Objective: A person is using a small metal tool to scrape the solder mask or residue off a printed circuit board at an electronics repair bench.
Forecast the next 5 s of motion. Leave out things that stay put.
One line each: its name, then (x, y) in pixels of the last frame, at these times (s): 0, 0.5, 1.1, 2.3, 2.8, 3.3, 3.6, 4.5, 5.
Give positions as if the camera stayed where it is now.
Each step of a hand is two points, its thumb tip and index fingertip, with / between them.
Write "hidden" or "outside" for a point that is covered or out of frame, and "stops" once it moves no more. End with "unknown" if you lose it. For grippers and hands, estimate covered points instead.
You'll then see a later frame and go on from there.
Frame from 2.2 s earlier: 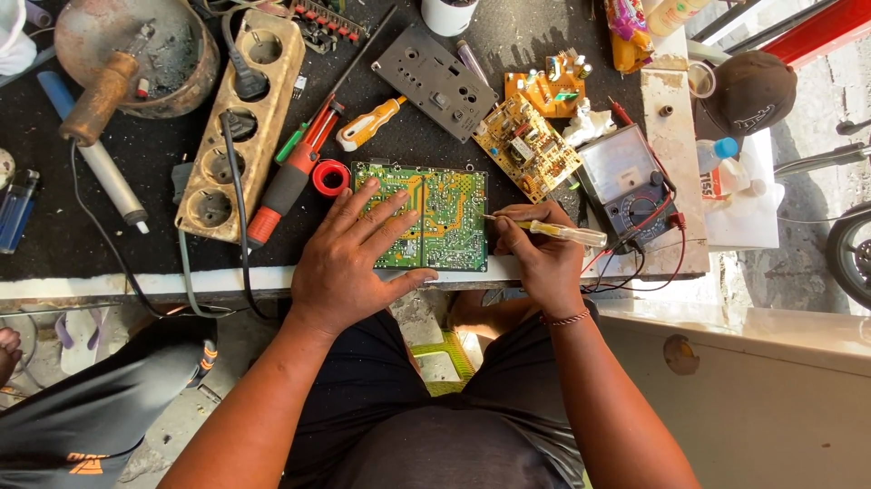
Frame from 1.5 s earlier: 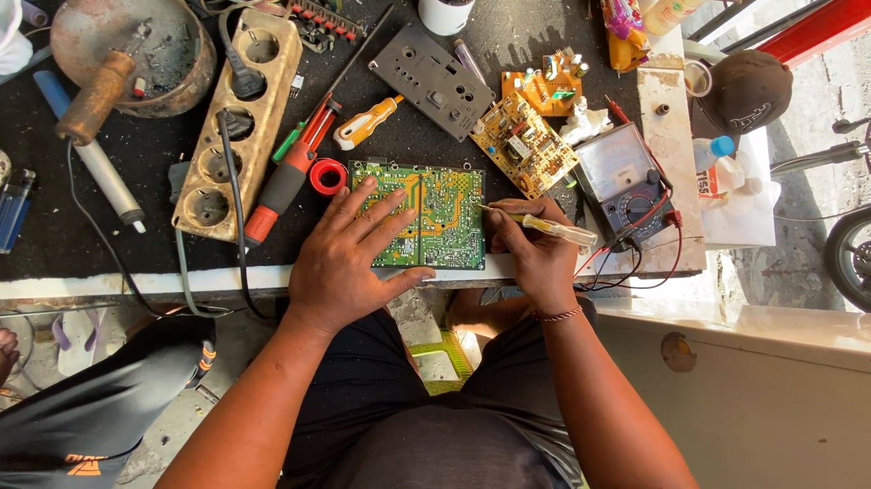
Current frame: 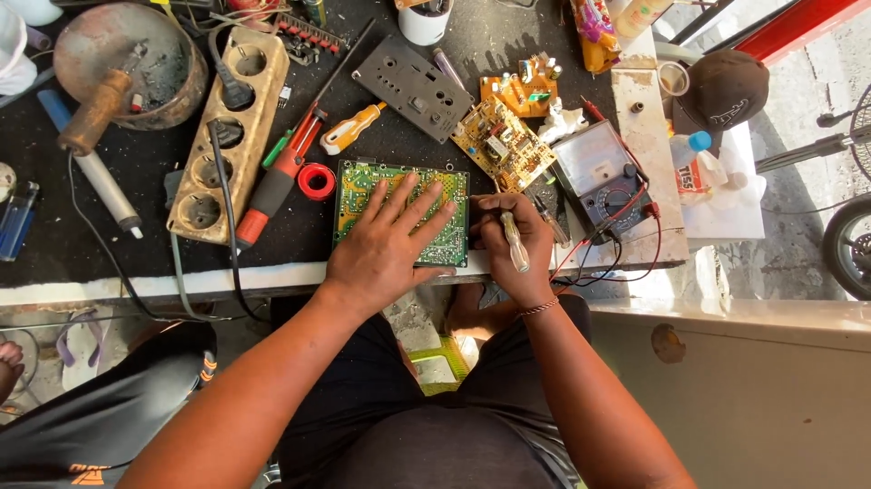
left hand: (446, 275)/(449, 208) (444, 273)/(452, 201) (445, 273)/(461, 211) (13, 356)/(25, 323) unknown
right hand: (490, 216)/(483, 206) (492, 217)/(484, 207) (491, 217)/(484, 207) (491, 215)/(488, 208) (489, 212)/(486, 204) (489, 213)/(484, 205) (482, 208)/(481, 203) (463, 203)/(479, 199) (464, 206)/(478, 201)

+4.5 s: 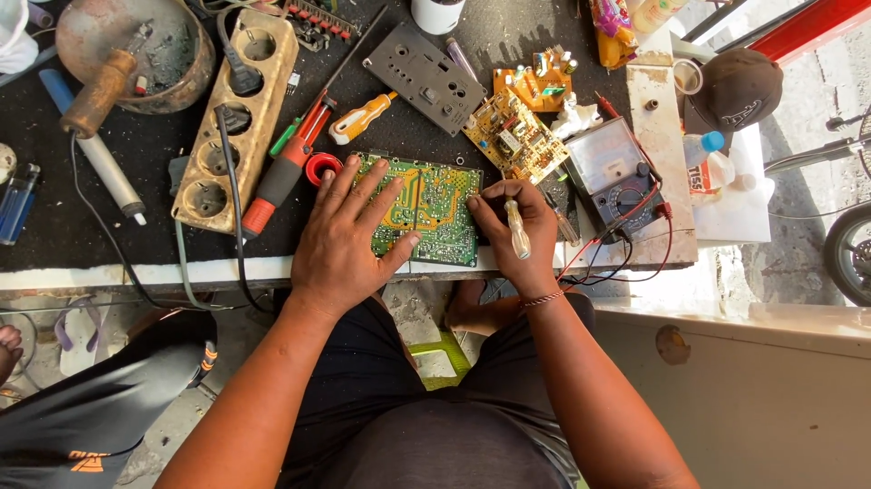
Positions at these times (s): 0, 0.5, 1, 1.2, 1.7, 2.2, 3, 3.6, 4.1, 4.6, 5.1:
small clear-handled screwdriver: (516, 223) (518, 222) (519, 227) (515, 224) (523, 229) (521, 231) (564, 218) (506, 267) (503, 248) (486, 235) (487, 233)
left hand: (417, 236)/(402, 181) (416, 236)/(402, 180) (416, 237)/(401, 181) (415, 236)/(402, 181) (434, 275)/(412, 192) (421, 265)/(413, 195) stops
right hand: (474, 198)/(490, 195) (474, 202)/(489, 197) (478, 209)/(490, 202) (475, 205)/(487, 200) (486, 218)/(492, 205) (480, 211)/(491, 204) (530, 196)/(519, 177) (469, 244)/(465, 227) (471, 229)/(478, 216) (455, 223)/(457, 210) (458, 219)/(458, 208)

